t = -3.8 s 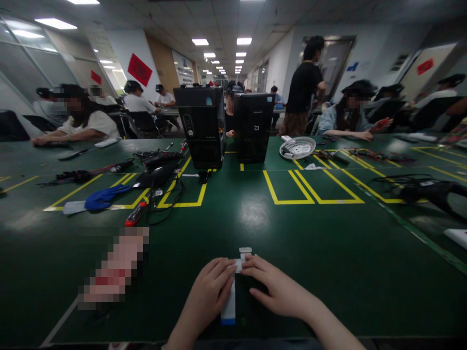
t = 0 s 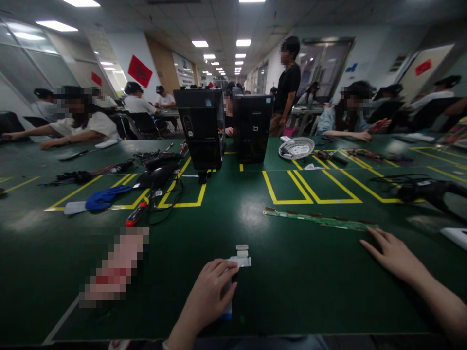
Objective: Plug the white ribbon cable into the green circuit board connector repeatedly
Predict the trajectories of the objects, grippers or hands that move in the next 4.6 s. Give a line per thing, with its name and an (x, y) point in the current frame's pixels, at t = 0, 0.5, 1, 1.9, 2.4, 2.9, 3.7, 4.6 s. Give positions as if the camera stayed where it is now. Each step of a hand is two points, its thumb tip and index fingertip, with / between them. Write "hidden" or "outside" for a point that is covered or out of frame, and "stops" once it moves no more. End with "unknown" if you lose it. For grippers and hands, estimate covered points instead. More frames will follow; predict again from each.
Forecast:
white ribbon cable: (230, 280) (231, 280) (230, 280) (236, 275) (237, 274) stops
long green circuit board: (321, 220) (251, 228) (223, 234) (225, 232) (227, 232) (227, 231) (227, 232) (230, 228)
left hand: (232, 284)/(241, 272) (232, 283)/(241, 271) (232, 283)/(242, 272) (250, 274)/(255, 260) (256, 275)/(259, 255) (256, 271)/(257, 252) (257, 270)/(257, 251) (253, 269)/(255, 249)
right hand: (363, 237)/(369, 230) (284, 245)/(293, 227) (265, 245)/(270, 226) (262, 251)/(253, 235) (264, 255)/(255, 238) stops

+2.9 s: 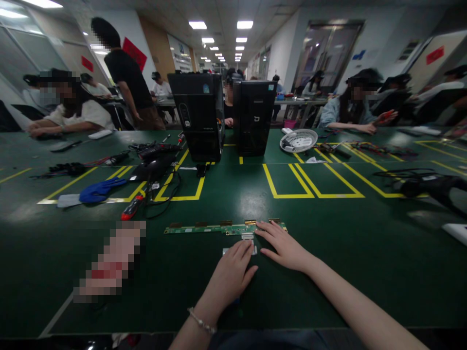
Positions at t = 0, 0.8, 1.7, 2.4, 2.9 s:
left hand: (255, 266)/(256, 246) (255, 265)/(256, 246) (251, 263)/(254, 244) (252, 261)/(256, 243) (224, 261)/(232, 247)

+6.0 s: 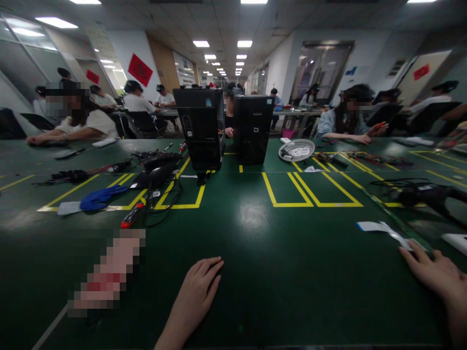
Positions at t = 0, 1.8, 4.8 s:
white ribbon cable: (381, 227) (387, 249) (222, 289)
long green circuit board: (398, 221) (406, 228) (352, 241)
right hand: (403, 246)/(413, 244) (397, 250)/(391, 246) (413, 271)/(406, 260)

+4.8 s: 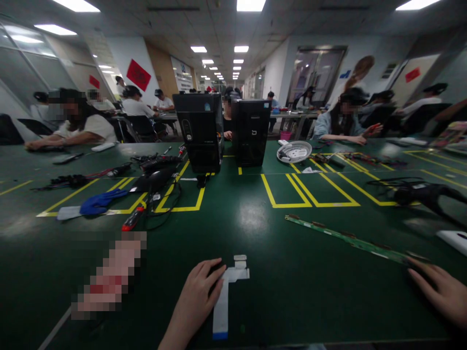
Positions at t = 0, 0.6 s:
long green circuit board: (350, 240) (244, 230)
right hand: (410, 267)/(403, 258) (286, 244)/(281, 231)

